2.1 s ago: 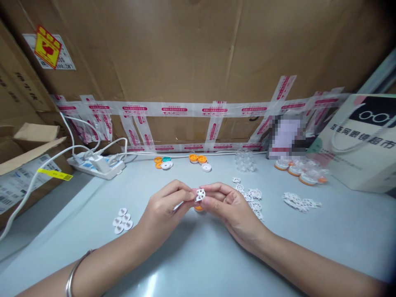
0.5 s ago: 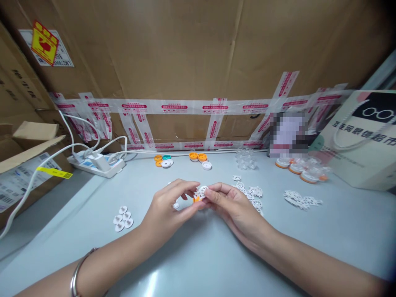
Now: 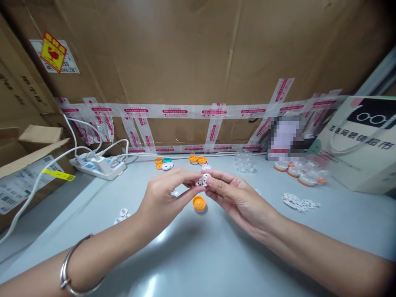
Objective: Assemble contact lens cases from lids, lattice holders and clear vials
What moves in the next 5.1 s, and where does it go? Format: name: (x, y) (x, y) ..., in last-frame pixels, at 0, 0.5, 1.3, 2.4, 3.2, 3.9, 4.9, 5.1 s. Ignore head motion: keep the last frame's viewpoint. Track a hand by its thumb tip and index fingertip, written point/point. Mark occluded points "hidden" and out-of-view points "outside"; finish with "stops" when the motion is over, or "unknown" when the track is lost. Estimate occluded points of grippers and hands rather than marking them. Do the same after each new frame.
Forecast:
white lattice lens holder: (204, 181) (209, 178) (197, 186) (196, 180) (204, 190) (205, 192) (205, 184) (205, 185)
white lattice flap: (235, 180) (235, 180) (235, 180) (226, 169) (206, 188) (205, 190) (206, 183) (207, 184)
left hand: (201, 187)/(206, 179) (205, 188)/(208, 176) (198, 191)/(199, 188) (197, 183)/(201, 185) (204, 191)/(210, 196) (204, 191)/(206, 194) (204, 190)/(210, 183) (205, 190)/(211, 183)
right hand: (208, 177)/(204, 174) (211, 177)/(208, 176) (228, 162)/(230, 166) (225, 172)/(224, 169) (207, 187)/(208, 186) (207, 184)/(200, 183) (211, 181)/(207, 177) (212, 182)/(206, 177)

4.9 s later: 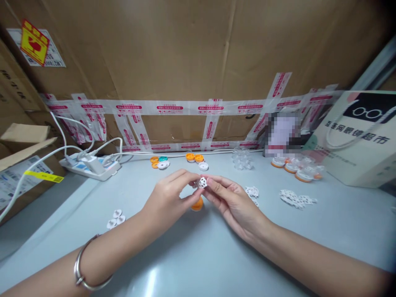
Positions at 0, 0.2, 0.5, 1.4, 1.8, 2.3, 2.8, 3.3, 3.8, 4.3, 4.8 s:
white lattice lens holder: (202, 183) (202, 183) (204, 188) (203, 186) (203, 184) (197, 197) stops
white lattice flap: (203, 182) (203, 183) (206, 187) (205, 185) (205, 182) (197, 195) stops
clear plastic vial: hidden hidden hidden hidden hidden hidden hidden hidden (252, 161) (252, 161) (246, 149)
left hand: (200, 190)/(207, 182) (201, 190)/(207, 181) (203, 193)/(210, 185) (202, 194)/(205, 186) (196, 215)/(195, 197) (201, 211)/(195, 201) (200, 209)/(196, 201) (199, 209)/(198, 202) (199, 209)/(199, 201) (198, 209)/(198, 201) (200, 212)/(199, 203)
right hand: (208, 180)/(203, 176) (209, 181)/(202, 175) (208, 184)/(198, 179) (203, 187)/(201, 187) (203, 186)/(204, 180) (198, 198)/(194, 194) (200, 200)/(193, 198) (199, 202)/(191, 192) (252, 162)/(253, 155) (250, 164)/(254, 161) (245, 154)/(249, 148)

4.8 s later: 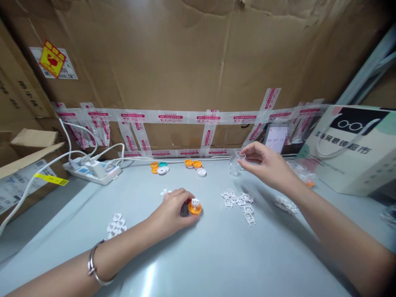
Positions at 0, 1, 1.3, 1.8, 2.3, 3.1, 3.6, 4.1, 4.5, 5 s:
white lattice lens holder: (196, 203) (195, 203) (195, 204) hidden hidden hidden hidden (195, 199) (192, 191) (197, 182)
white lattice flap: (196, 202) hidden hidden hidden hidden hidden hidden hidden (192, 190) (197, 181)
orange and white lid: (195, 209) (195, 210) (194, 210) (194, 210) (194, 210) (193, 209) (192, 209) (193, 208) (192, 201) (199, 192)
clear plastic vial: (239, 157) (196, 202) (196, 203) (196, 202) (195, 202) (195, 202) (194, 201) (196, 197) (191, 190) (196, 179)
left hand: (197, 216)/(197, 207) (197, 216)/(194, 208) (197, 215)/(194, 208) (197, 216)/(197, 212) (197, 215)/(196, 211) (198, 215)/(197, 211) (198, 214)/(197, 212) (198, 211)/(196, 209) (198, 206)/(195, 203) (201, 195)/(200, 179)
right hand: (239, 161)/(243, 156) (200, 207)/(192, 202) (200, 206)/(192, 202) (199, 209)/(195, 208) (199, 209)/(196, 209) (196, 208)/(196, 205) (197, 210)/(196, 210) (195, 204)/(198, 206) (205, 187)/(200, 182) (205, 190)/(197, 187)

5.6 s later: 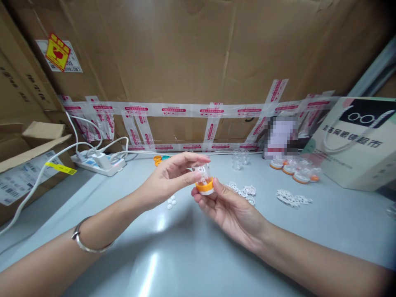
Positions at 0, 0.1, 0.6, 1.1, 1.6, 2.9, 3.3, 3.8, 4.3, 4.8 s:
white lattice lens holder: (203, 175) (202, 176) (202, 175) (202, 178) (204, 181) (195, 152) (197, 156) (197, 158) (201, 169) (274, 157)
white lattice flap: hidden hidden hidden hidden hidden (195, 151) (197, 155) (197, 156) (201, 168) hidden
orange and white lid: (205, 187) (204, 187) (205, 185) (209, 183) (211, 185) (196, 163) (199, 167) (199, 170) (198, 177) (270, 163)
clear plastic vial: (202, 172) (201, 173) (200, 172) (199, 176) (201, 179) (194, 148) (196, 152) (196, 154) (202, 165) (276, 155)
left hand: (202, 173)/(207, 162) (201, 171)/(205, 164) (203, 170)/(205, 153) (195, 178)/(207, 170) (200, 181)/(200, 175) (199, 165)/(201, 163) (203, 170)/(208, 170) (202, 172)/(208, 168) (204, 183)/(205, 174) (204, 184)/(203, 183)
right hand: (212, 179)/(200, 181) (211, 179)/(201, 181) (210, 181)/(201, 178) (210, 184)/(204, 174) (205, 193)/(210, 178) (202, 167)/(200, 160) (207, 171)/(202, 165) (206, 171)/(197, 166) (202, 174)/(201, 164) (268, 162)/(270, 154)

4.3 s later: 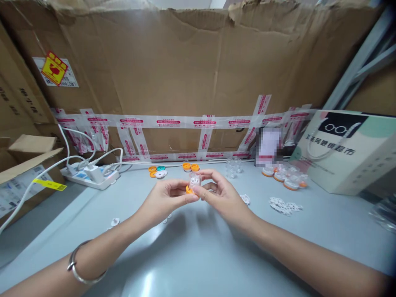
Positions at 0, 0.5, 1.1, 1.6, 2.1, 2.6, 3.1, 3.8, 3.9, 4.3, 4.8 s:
white lattice lens holder: (195, 181) (264, 167) hidden hidden hidden hidden hidden hidden hidden hidden hidden
orange and white lid: (192, 191) (260, 173) (275, 179) stops
clear plastic vial: (196, 179) (265, 165) (280, 170) (278, 171) stops
small white disc: (115, 221) (115, 221) (115, 221) (115, 221) (115, 219) (157, 193) (196, 209) (194, 211) (194, 211) (194, 211) hidden
round white lid: (161, 174) (161, 174) (161, 174) (161, 174) (161, 174) (161, 174) (161, 174) (161, 174) (162, 174) (192, 198) (195, 210)
left hand: (198, 196)/(199, 187) (198, 197)/(197, 195) (198, 200)/(201, 203) (159, 172)/(162, 175) (114, 216)/(119, 215) (155, 193)/(156, 197) (194, 211)/(200, 211) (162, 177)/(160, 174) (163, 176)/(160, 175) (191, 205)/(192, 196) (197, 217)/(197, 209)
right hand: (196, 187)/(195, 177) (258, 171)/(260, 164) (273, 176)/(274, 172) (256, 173)/(253, 168) (228, 204)/(222, 202) (227, 199)/(222, 199) (226, 200)/(222, 200) (227, 201)/(223, 202) (228, 202)/(222, 202) (225, 204)/(220, 205) (217, 211)/(211, 212)

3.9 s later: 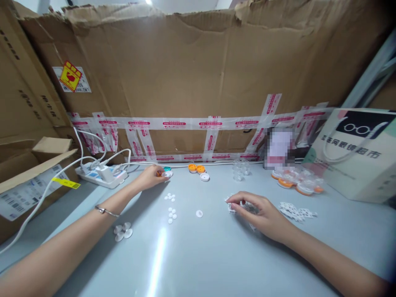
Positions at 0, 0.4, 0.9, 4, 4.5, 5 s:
round white lid: (167, 175) (196, 200) (200, 212) stops
left hand: (169, 177)/(166, 176) (195, 207)/(197, 198) (202, 219)/(202, 212) unknown
right hand: (234, 205)/(228, 206) (231, 208)/(226, 208) (222, 215)/(216, 215) unknown

